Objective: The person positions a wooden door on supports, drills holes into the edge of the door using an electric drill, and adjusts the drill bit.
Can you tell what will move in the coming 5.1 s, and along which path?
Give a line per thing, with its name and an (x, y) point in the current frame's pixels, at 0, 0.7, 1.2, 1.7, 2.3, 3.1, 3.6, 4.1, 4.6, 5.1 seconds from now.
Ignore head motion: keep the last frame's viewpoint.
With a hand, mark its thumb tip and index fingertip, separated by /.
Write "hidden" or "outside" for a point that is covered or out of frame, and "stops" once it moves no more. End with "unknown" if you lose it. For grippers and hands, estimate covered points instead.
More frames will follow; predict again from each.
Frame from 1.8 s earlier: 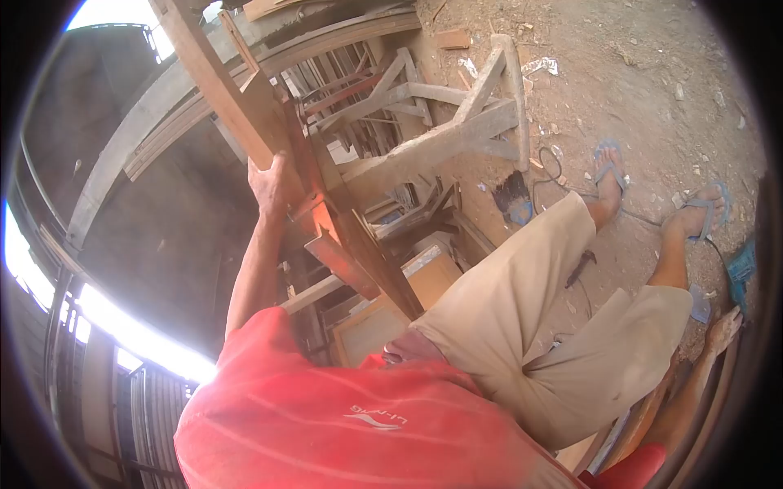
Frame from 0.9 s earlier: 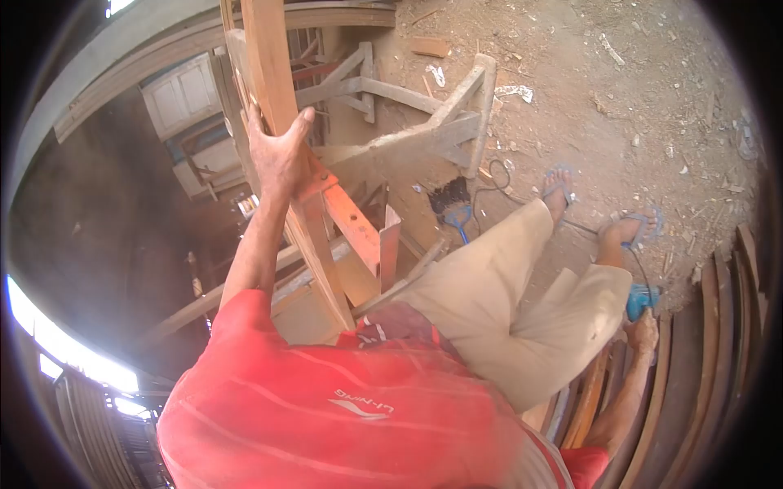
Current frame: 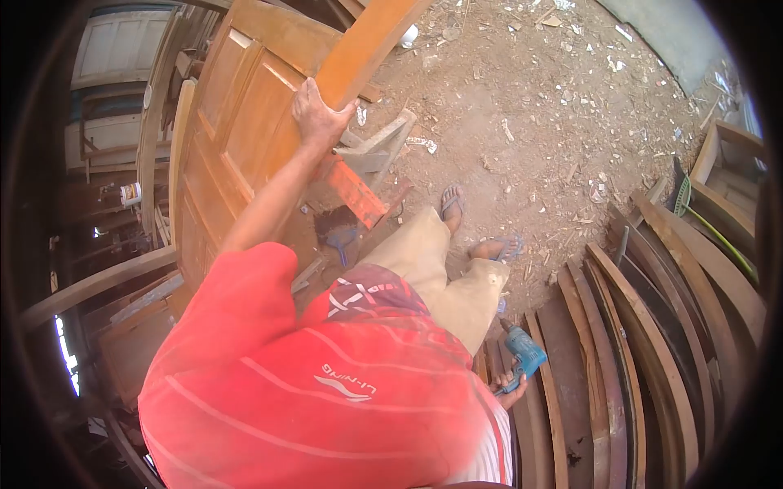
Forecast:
blue corded electric drill: (525, 351) (538, 252) (522, 226) (518, 185) (443, 132) (508, 163) (520, 167) (485, 193) (478, 197) (474, 132)
left hand: (354, 103)/(309, 78) (508, 193)/(535, 226) (525, 211)/(535, 201) (509, 164)/(509, 151) (406, 90)/(433, 90) (463, 123)/(477, 125) (480, 117)/(488, 120) (430, 155)/(445, 152) (411, 152)/(438, 147) (419, 90)/(437, 93)
right hand: (524, 372)/(514, 359) (516, 341)/(522, 317) (513, 289)/(524, 286) (529, 208)/(544, 188) (459, 180)/(472, 152) (535, 211)/(531, 180) (543, 221)/(539, 186) (513, 246)/(518, 219) (504, 254)/(511, 219) (497, 182)/(499, 157)

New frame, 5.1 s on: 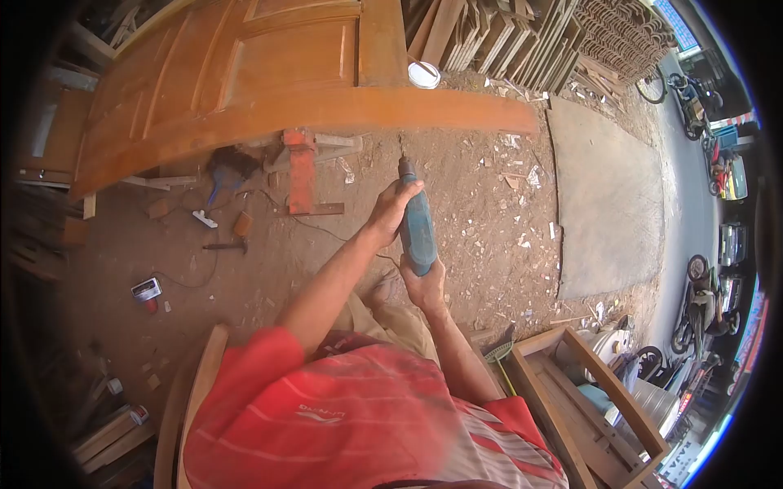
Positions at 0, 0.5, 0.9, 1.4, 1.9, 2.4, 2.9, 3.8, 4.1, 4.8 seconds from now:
blue corded electric drill: (417, 226) (417, 211) (416, 211) (406, 210) (407, 204) (405, 206) (404, 207) (408, 205) (409, 208) (415, 207)
left hand: (419, 183)/(421, 188) (419, 171)/(418, 173) (420, 171)/(419, 174) (406, 180)/(409, 166) (404, 187)/(406, 157) (389, 198)/(411, 189) (393, 198)/(413, 194) (396, 200)/(415, 193) (397, 200)/(417, 193) (404, 198)/(419, 188)
right hand: (403, 260)/(414, 247) (406, 244)/(415, 228) (405, 244)/(415, 227) (390, 245)/(397, 235) (384, 240)/(399, 220) (385, 234)/(412, 212) (391, 230)/(398, 221) (394, 230)/(417, 208) (397, 229)/(404, 218) (399, 228)/(402, 220)

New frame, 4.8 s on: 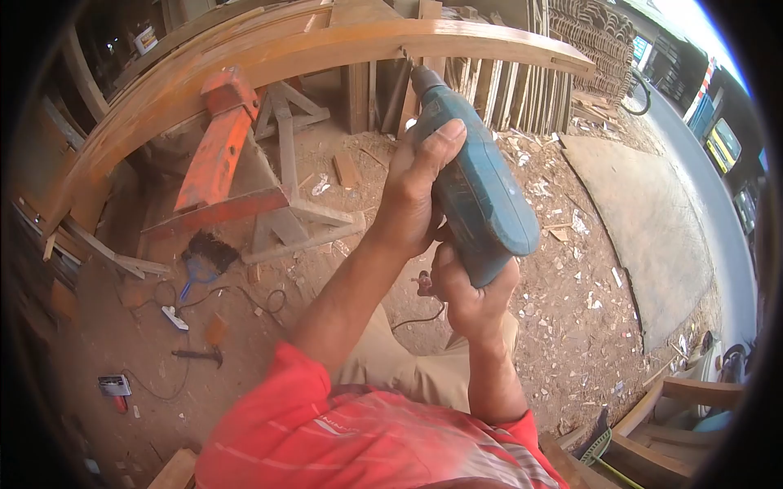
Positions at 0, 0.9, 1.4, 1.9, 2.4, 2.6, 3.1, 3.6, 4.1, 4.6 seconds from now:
blue corded electric drill: (473, 171) (471, 176) (470, 170) (471, 167) (473, 164) (471, 167) (472, 158) (456, 140) (479, 136) (479, 139)
left hand: (444, 121)/(470, 128) (445, 129)/(468, 135) (422, 114)/(471, 131) (398, 113)/(469, 128) (399, 108)/(471, 117) (401, 112)/(468, 117) (406, 108)/(474, 113) (388, 102)/(453, 109) (339, 64)/(326, 19) (313, 57)/(319, 35)
right hand: (446, 251)/(446, 234) (438, 254)/(444, 232) (445, 252)/(448, 235) (444, 256)/(461, 217) (442, 264)/(454, 225) (434, 271)/(438, 235) (443, 257)/(460, 217) (434, 232)/(455, 201) (463, 222)/(463, 212) (470, 221)/(468, 213)

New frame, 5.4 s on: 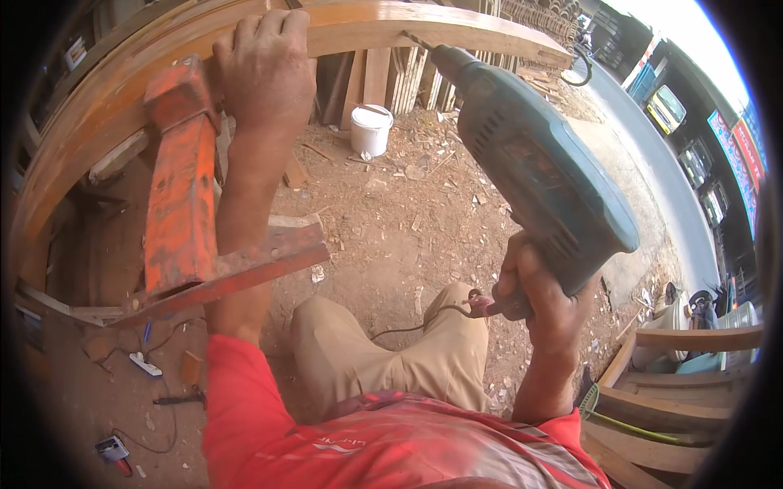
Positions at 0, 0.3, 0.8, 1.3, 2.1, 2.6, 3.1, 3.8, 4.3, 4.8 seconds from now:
left hand: (300, 54)/(303, 10) (305, 48)/(310, 9) (302, 46)/(317, 7) (301, 45)/(317, 8) (297, 44)/(315, 13) (303, 33)/(313, 22) stops
right hand: (530, 256)/(523, 252) (525, 259)/(518, 254) (521, 259)/(515, 250) (516, 254)/(514, 223) (524, 254)/(517, 240) (509, 260)/(508, 232) (539, 249)/(533, 209) (529, 243)/(525, 218) (530, 239)/(529, 214) (531, 242)/(531, 209)

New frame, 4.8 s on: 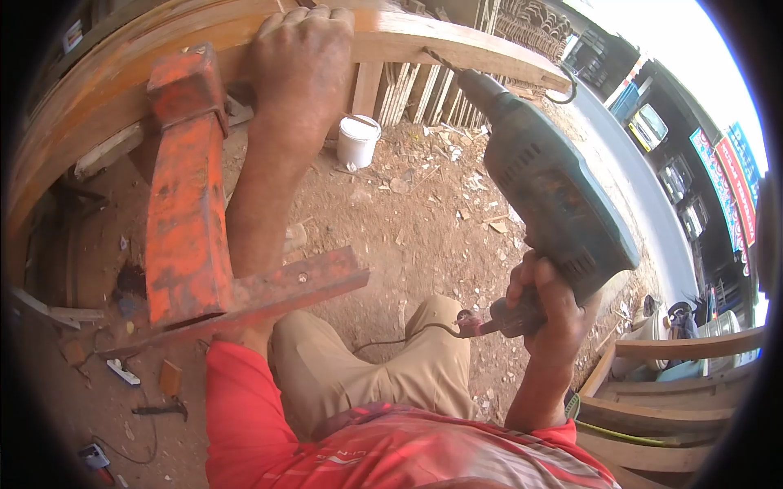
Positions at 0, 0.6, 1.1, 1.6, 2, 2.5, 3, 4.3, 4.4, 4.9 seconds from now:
blue corded electric drill: (557, 186) (554, 192) (552, 192) (547, 192) (546, 196) (547, 189) (547, 193) (513, 210) (502, 207) (459, 237)
left hand: (322, 35)/(333, 21) (329, 31)/(333, 21) (330, 40)/(333, 34) (328, 37)/(335, 31) (327, 33)/(336, 32) (320, 34)/(337, 20) (326, 39)/(336, 26) (329, 18)/(298, 23) (329, 4)/(299, 8) (317, 7)/(294, 17)
right hand: (544, 267)/(541, 234) (537, 270)/(531, 247) (547, 262)/(542, 240) (531, 272)/(529, 244) (530, 270)/(527, 248) (538, 262)/(532, 238) (539, 267)/(528, 242) (498, 275)/(506, 250) (493, 288)/(513, 236) (473, 314)/(501, 230)

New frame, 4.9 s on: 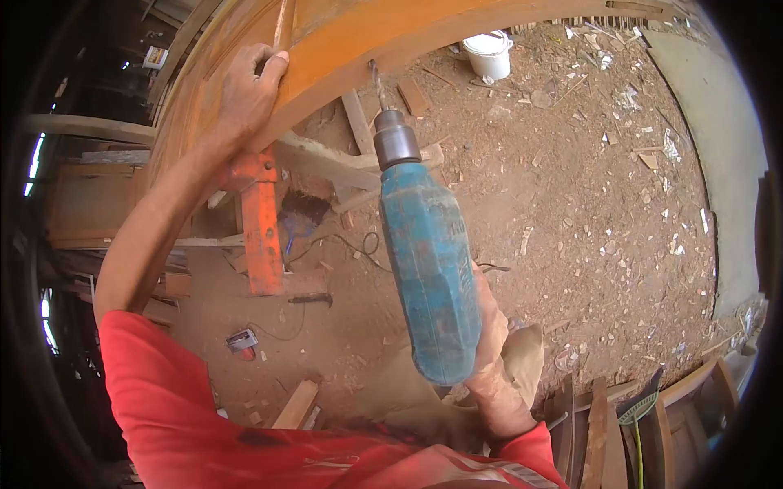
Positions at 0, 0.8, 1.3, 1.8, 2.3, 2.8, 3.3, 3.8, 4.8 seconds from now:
blue corded electric drill: (428, 257) (391, 270) (391, 269) (376, 269) (381, 268) (392, 265) (396, 263) (393, 263) (399, 255)
left hand: (280, 54)/(278, 63) outside outside outside outside outside outside outside outside
right hand: (425, 319)/(476, 257) (389, 354)/(465, 263) (393, 360)/(469, 258) (376, 378)/(452, 261) (377, 355)/(449, 266) (382, 344)/(453, 262) (382, 350)/(456, 259) (381, 354)/(452, 260) (387, 332)/(455, 258)

